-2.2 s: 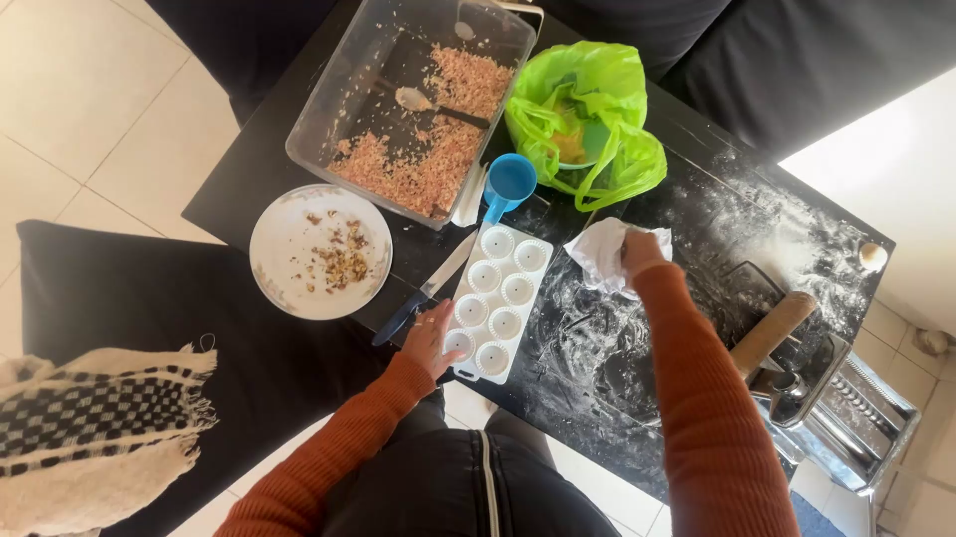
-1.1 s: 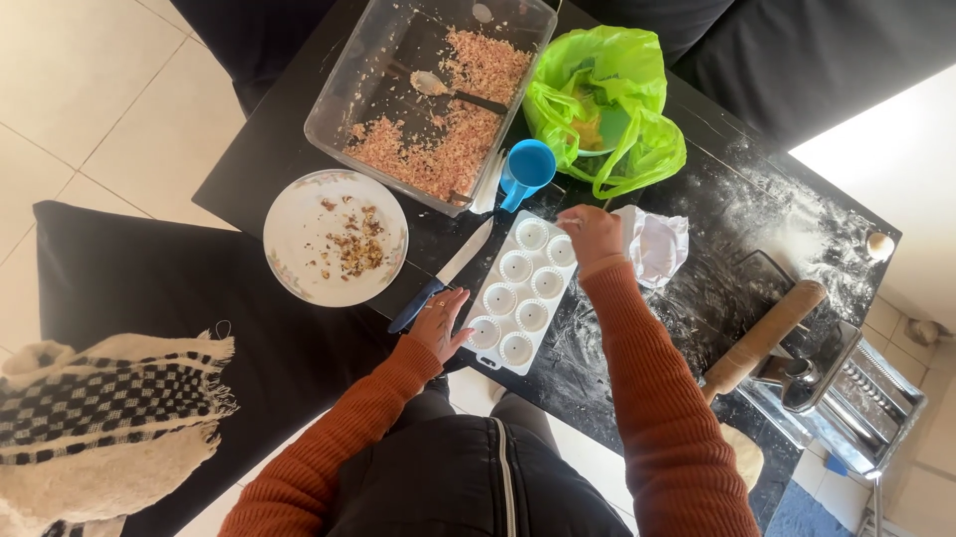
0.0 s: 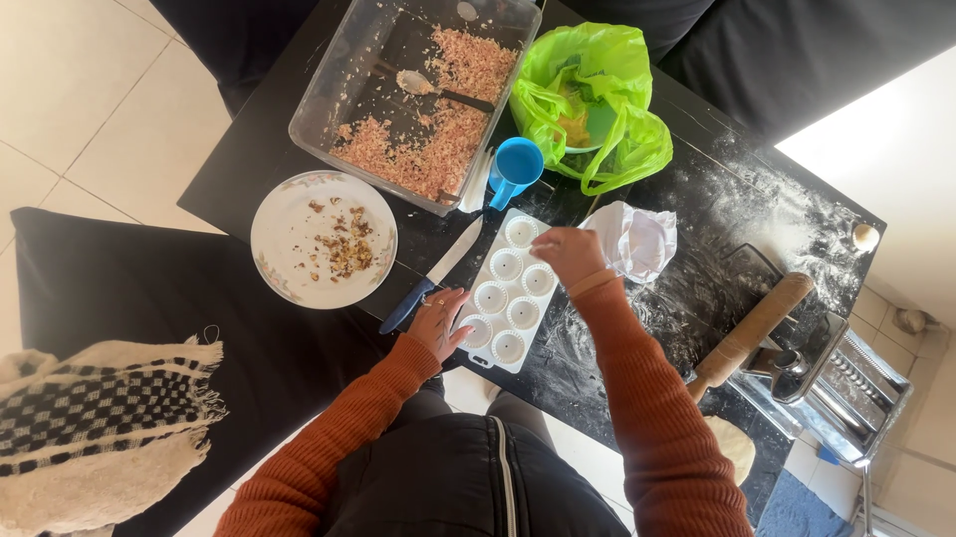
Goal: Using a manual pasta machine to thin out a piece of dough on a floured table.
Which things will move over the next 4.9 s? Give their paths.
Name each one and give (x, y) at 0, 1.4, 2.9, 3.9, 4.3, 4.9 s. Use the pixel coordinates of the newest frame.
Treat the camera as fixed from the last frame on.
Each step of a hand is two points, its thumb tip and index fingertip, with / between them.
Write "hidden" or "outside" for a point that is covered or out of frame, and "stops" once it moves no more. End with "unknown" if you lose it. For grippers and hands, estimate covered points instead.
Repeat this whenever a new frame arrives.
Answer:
right hand: (535, 251)/(536, 245) (529, 254)/(529, 252) (649, 236)/(646, 229) (612, 240)/(612, 239) (624, 246)/(621, 250) (527, 275)/(524, 272)

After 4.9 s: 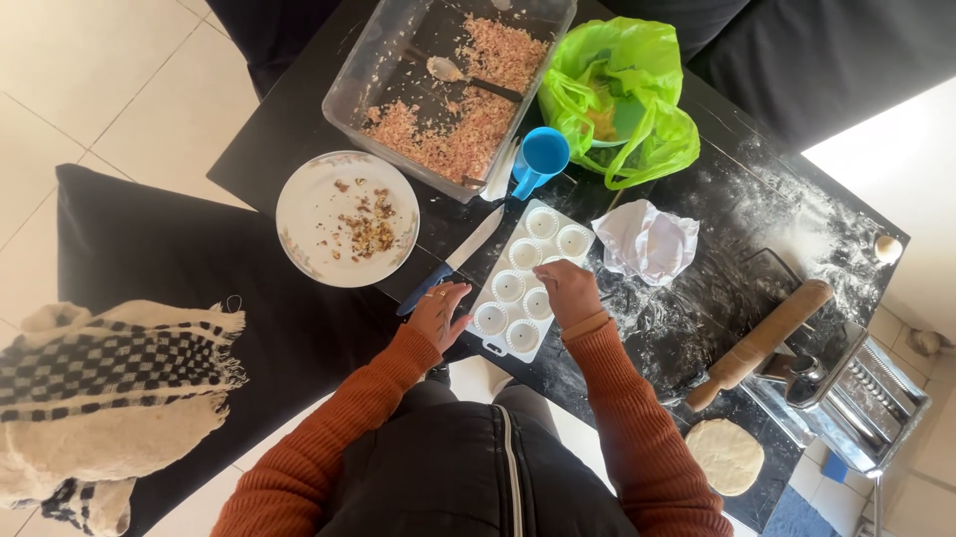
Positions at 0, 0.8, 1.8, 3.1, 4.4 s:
right hand: (541, 273)/(538, 271) (511, 312)/(512, 307) (503, 318)/(502, 312) (549, 315)/(547, 313) (560, 282)/(561, 281)

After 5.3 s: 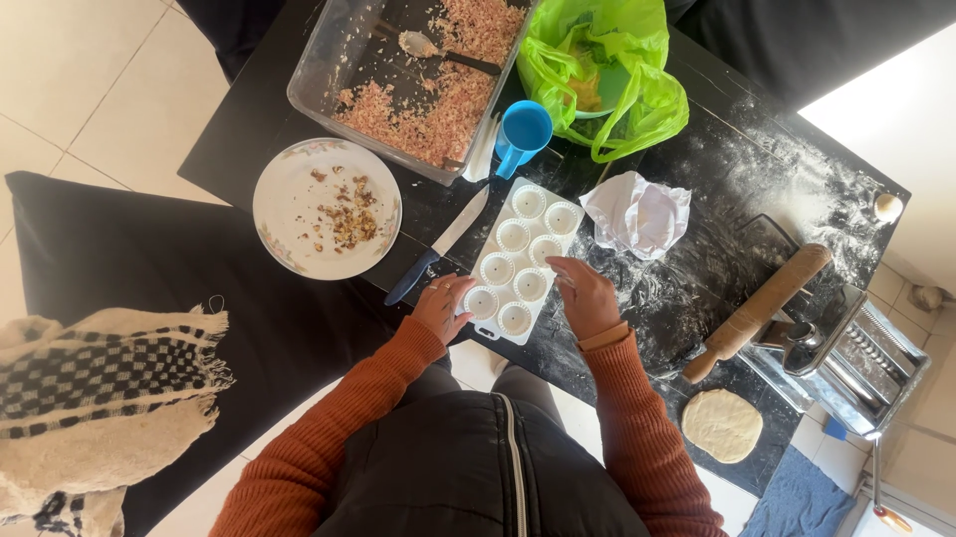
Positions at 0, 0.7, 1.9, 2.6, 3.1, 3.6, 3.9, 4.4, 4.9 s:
left hand: (467, 316)/(472, 279) (470, 310)/(461, 271) (462, 312)/(452, 274) (455, 299)/(452, 272) (462, 302)/(462, 276) (550, 340)/(556, 315) (622, 384)/(632, 360) (668, 417)/(681, 394) (698, 392)/(702, 369)
right hand: (558, 277)/(551, 260) (529, 286)/(521, 265) (529, 274)/(532, 270) (513, 320)/(509, 311) (516, 324)/(515, 300) (607, 385)/(617, 366) (678, 436)/(688, 420) (705, 465)/(716, 451) (747, 463)/(761, 450)

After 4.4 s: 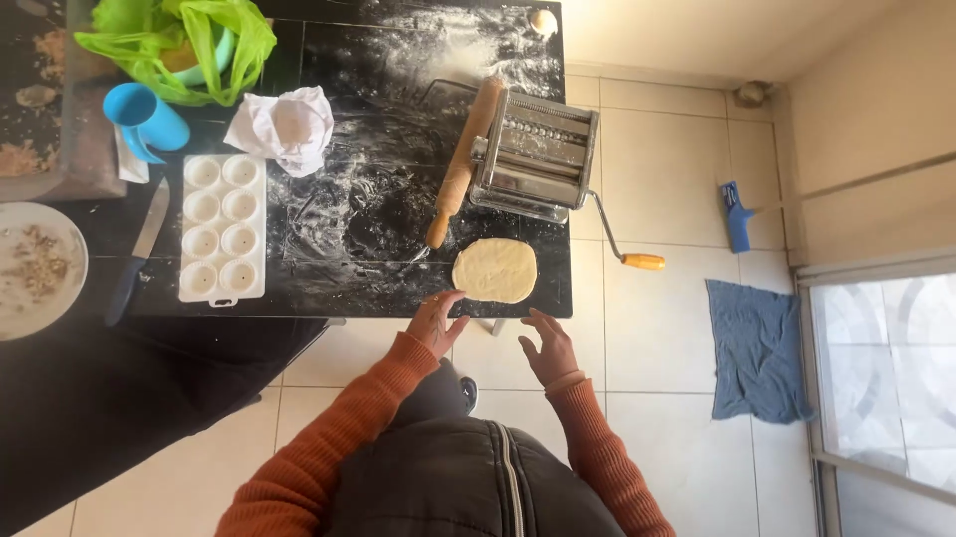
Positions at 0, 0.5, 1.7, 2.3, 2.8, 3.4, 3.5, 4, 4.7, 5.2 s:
left hand: (466, 317)/(460, 291) (473, 281)/(466, 260) (494, 186)/(482, 191) (491, 190)/(482, 207) (488, 190)/(481, 205) (478, 183)/(474, 198) (475, 186)/(474, 200) (472, 188)/(477, 204) (471, 189)/(474, 217) (461, 177)/(464, 183)
right hand: (521, 339)/(525, 322) (538, 314)/(542, 295) (516, 254)/(528, 212) (558, 245)/(576, 224) (575, 258)/(574, 255) (526, 198)/(544, 176) (521, 200)/(545, 173) (534, 197)/(558, 168) stops

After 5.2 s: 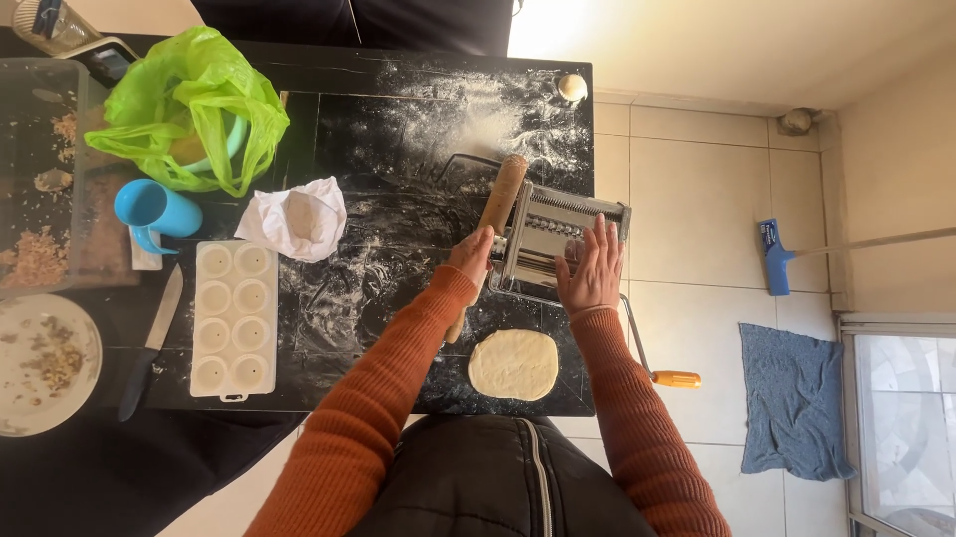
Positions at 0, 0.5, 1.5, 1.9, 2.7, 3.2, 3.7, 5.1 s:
flat piece of dough: (514, 364) (514, 364) (514, 364) (514, 364) (511, 379) (510, 359) (581, 246) (569, 237)
left hand: (486, 226)/(489, 225) (509, 235)/(497, 246) (493, 230)/(506, 248) (501, 323)/(490, 286) (490, 362)/(495, 313) (505, 353)/(498, 339) (595, 245)/(593, 229) (570, 236)/(564, 235)
right hand: (562, 255)/(590, 226) (562, 257)/(588, 227) (567, 255)/(591, 228) (572, 251)/(586, 231) (508, 366)/(513, 324) (528, 347)/(531, 346) (591, 261)/(592, 254) (644, 326)/(662, 316)

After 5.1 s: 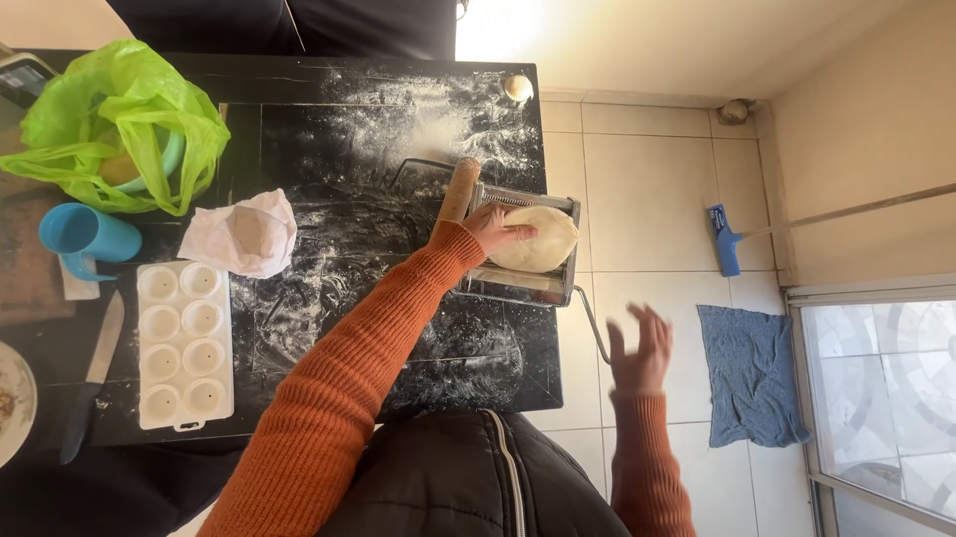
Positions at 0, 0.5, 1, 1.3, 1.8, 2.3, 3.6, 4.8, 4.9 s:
pasta machine crank with orange grip: (612, 361) (645, 340) (663, 252) (646, 227) (608, 245) (594, 342) (666, 245) (600, 283) (597, 292)
left hand: (536, 236)/(530, 235) (531, 230)/(526, 232) (529, 229)/(525, 229) (526, 230)/(523, 211) (518, 234)/(515, 226) (524, 230)/(524, 218) (526, 230)/(521, 212) (519, 267)/(526, 226) (539, 264)/(540, 237)
right hand: (613, 320)/(629, 309) (637, 310)/(644, 329) (654, 233)/(661, 245) (638, 222)/(636, 226) (604, 261)/(592, 251) (582, 344)/(580, 344) (669, 250)/(672, 239) (589, 281)/(596, 282) (585, 292)/(591, 293)

